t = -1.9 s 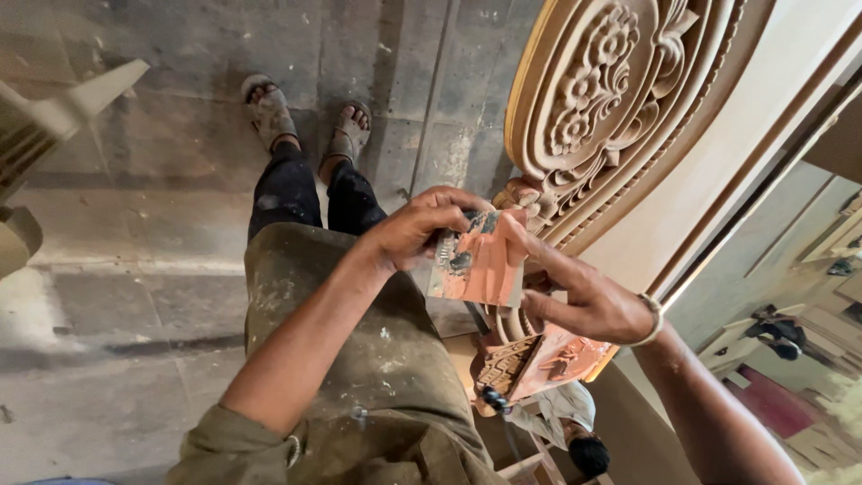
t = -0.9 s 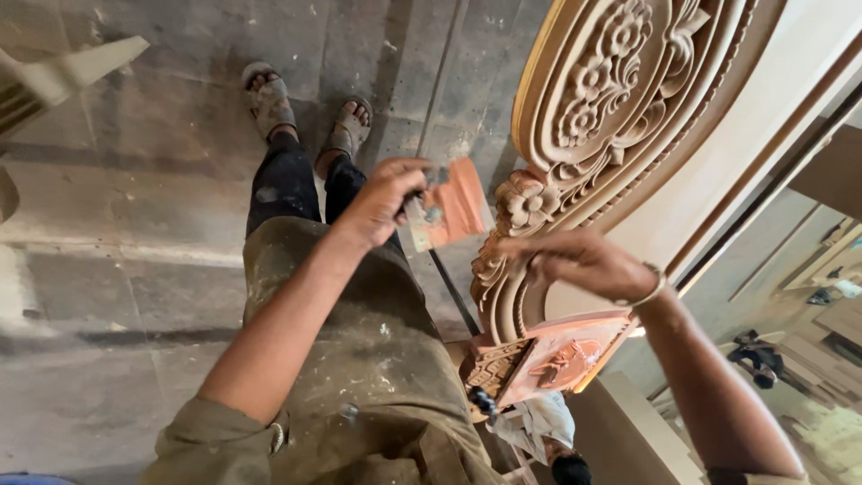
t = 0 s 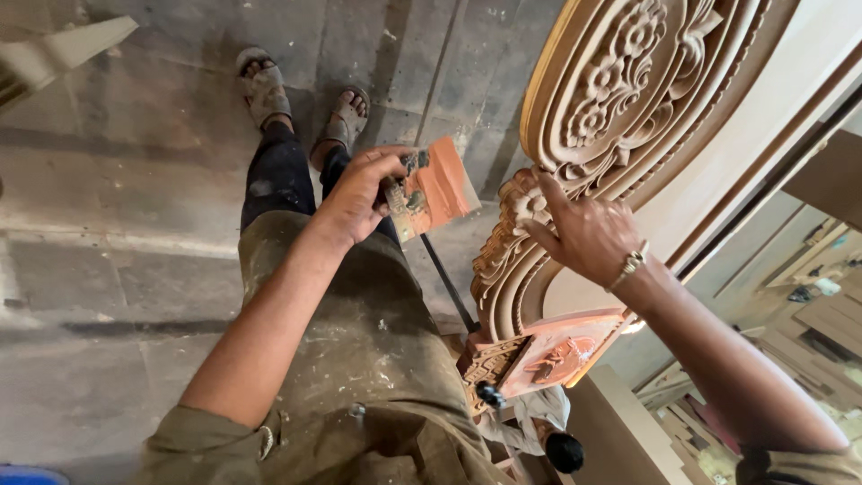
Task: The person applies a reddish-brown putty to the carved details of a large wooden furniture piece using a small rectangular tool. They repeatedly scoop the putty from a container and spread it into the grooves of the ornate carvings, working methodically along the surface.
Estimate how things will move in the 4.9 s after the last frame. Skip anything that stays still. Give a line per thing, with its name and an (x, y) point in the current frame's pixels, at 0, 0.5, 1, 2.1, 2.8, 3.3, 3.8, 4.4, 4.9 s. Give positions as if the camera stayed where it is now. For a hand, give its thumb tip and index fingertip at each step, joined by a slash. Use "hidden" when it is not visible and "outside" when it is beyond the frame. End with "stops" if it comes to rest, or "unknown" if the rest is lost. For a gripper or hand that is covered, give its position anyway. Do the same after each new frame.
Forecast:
putty-coated rectangular metal scraper: (430, 190) (429, 196) (454, 232) (425, 197) (424, 201) (424, 226) (432, 221) (420, 207) (424, 207)
left hand: (401, 167)/(414, 153) (399, 169)/(410, 159) (435, 205)/(443, 194) (400, 167)/(415, 154) (402, 172)/(419, 160) (407, 193)/(425, 184) (408, 191)/(426, 179) (394, 179)/(411, 168) (399, 177)/(416, 167)
right hand: (524, 226)/(541, 184) (514, 214)/(543, 167) (559, 260)/(546, 209) (504, 165)/(528, 162) (481, 141)/(501, 137) (496, 280)/(476, 229) (505, 280)/(467, 249) (546, 212)/(518, 179) (549, 223)/(512, 200)

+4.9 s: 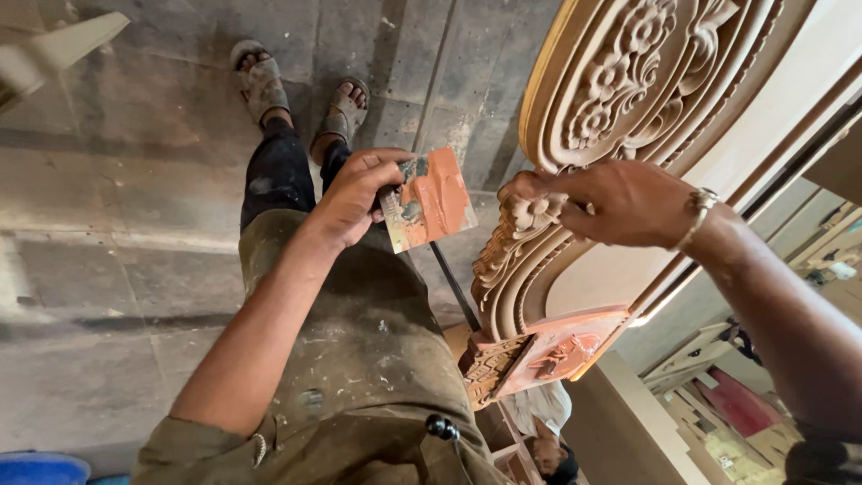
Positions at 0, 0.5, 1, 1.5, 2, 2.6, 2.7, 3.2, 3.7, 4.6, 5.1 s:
putty-coated rectangular metal scraper: (426, 201) (469, 239) (463, 231) (430, 215) (428, 216) (433, 208) (434, 211) (420, 220) (424, 227) (445, 216) (413, 177)
left hand: (400, 171)/(418, 159) (452, 208)/(464, 197) (450, 197)/(467, 201) (409, 184)/(423, 172) (409, 187)/(425, 176) (411, 180)/(430, 169) (416, 182)/(433, 172) (402, 187)/(422, 177) (409, 195)/(428, 185) (427, 184)/(446, 174) (385, 145)/(406, 142)
right hand: (556, 217)/(518, 193) (546, 243)/(513, 208) (521, 290)/(512, 233) (548, 219)/(513, 185) (568, 214)/(520, 187) (552, 220)/(510, 193) (574, 235)/(534, 218) (516, 243)/(510, 196) (542, 252)/(541, 206) (507, 262)/(476, 226) (562, 173)/(518, 155)

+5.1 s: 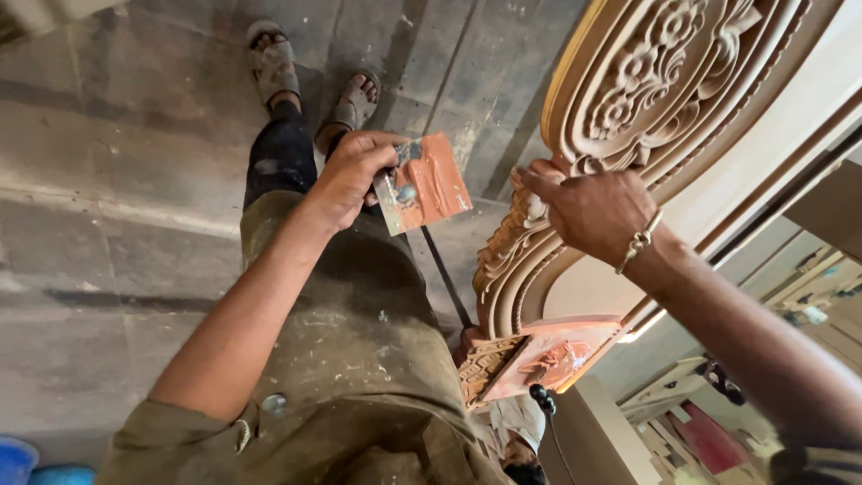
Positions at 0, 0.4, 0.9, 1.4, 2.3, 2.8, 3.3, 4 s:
putty-coated rectangular metal scraper: (420, 185) (427, 188) (427, 190) (434, 182) (446, 200) (448, 197) (434, 200) (446, 202)
left hand: (396, 151)/(417, 151) (402, 157)/(422, 156) (405, 161)/(425, 160) (409, 153)/(428, 148) (428, 167)/(445, 160) (430, 164)/(442, 152) (415, 164)/(432, 154) (428, 167)/(448, 159)
right hand: (566, 192)/(524, 172) (539, 202)/(501, 163) (557, 186)/(525, 168) (571, 178)/(531, 155) (536, 215)/(538, 161) (564, 183)/(575, 121) (576, 169)/(569, 140) (600, 150)/(574, 112)

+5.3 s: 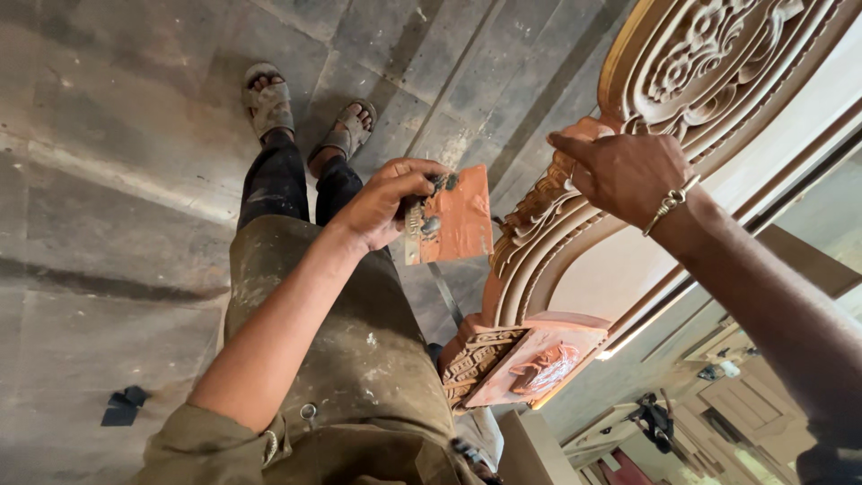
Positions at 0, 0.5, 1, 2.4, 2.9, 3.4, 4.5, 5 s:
putty-coated rectangular metal scraper: (448, 216) (450, 218) (469, 225) (444, 194) (469, 209) (438, 201) (438, 211) (479, 250)
left hand: (428, 187)/(447, 179) (433, 186)/(449, 178) (462, 191)/(481, 189) (418, 163)/(438, 158) (452, 179)/(466, 178) (418, 167)/(436, 159) (419, 179)/(432, 170) (469, 214)/(489, 208)
right hand: (572, 169)/(557, 136) (602, 163)/(568, 141) (557, 262)/(531, 221) (585, 159)/(553, 131) (589, 195)/(547, 173) (560, 171)/(531, 136) (578, 152)/(544, 119) (526, 271)/(504, 206)

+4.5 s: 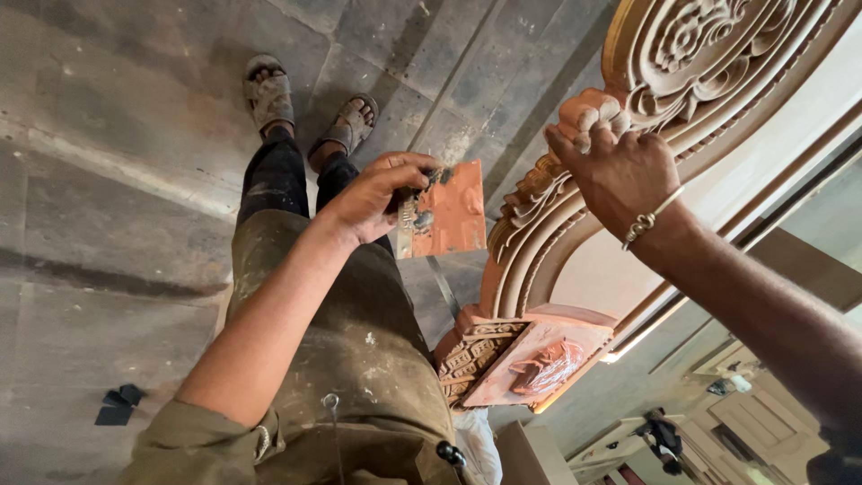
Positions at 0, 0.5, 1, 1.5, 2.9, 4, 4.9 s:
putty-coated rectangular metal scraper: (442, 212) (483, 252) (486, 205) (469, 182) (465, 188) (474, 195) (452, 193)
left hand: (423, 179)/(437, 170) (473, 215)/(494, 209) (472, 171)/(488, 166) (444, 148)/(461, 140) (439, 158)/(453, 152) (449, 165)/(470, 160) (428, 151)/(450, 156)
right hand: (586, 154)/(552, 121) (529, 274)/(508, 207) (546, 260)/(515, 235) (610, 163)/(566, 144) (573, 176)/(551, 150) (523, 269)/(492, 225) (575, 171)/(542, 157)

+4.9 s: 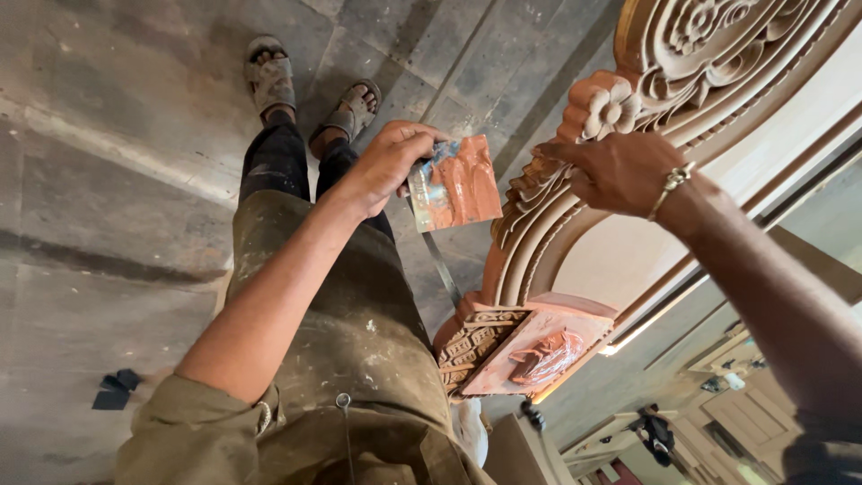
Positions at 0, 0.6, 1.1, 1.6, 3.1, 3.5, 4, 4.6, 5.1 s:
putty-coated rectangular metal scraper: (454, 185) (449, 183) (442, 188) (432, 193) (449, 202) (468, 214) (442, 175) (441, 187) (433, 183)
left hand: (432, 140)/(454, 147) (426, 140)/(446, 145) (416, 149)/(436, 150) (409, 152)/(428, 157) (430, 165)/(445, 167) (454, 176)/(477, 174) (412, 140)/(430, 137) (416, 149)/(435, 152) (408, 148)/(427, 148)
right hand: (580, 168)/(546, 152) (596, 172)/(563, 158) (573, 192)/(543, 158) (571, 184)/(539, 159) (572, 217)/(539, 174) (560, 240)/(537, 186) (540, 238)/(519, 185) (573, 212)/(544, 181) (579, 211)/(542, 182)

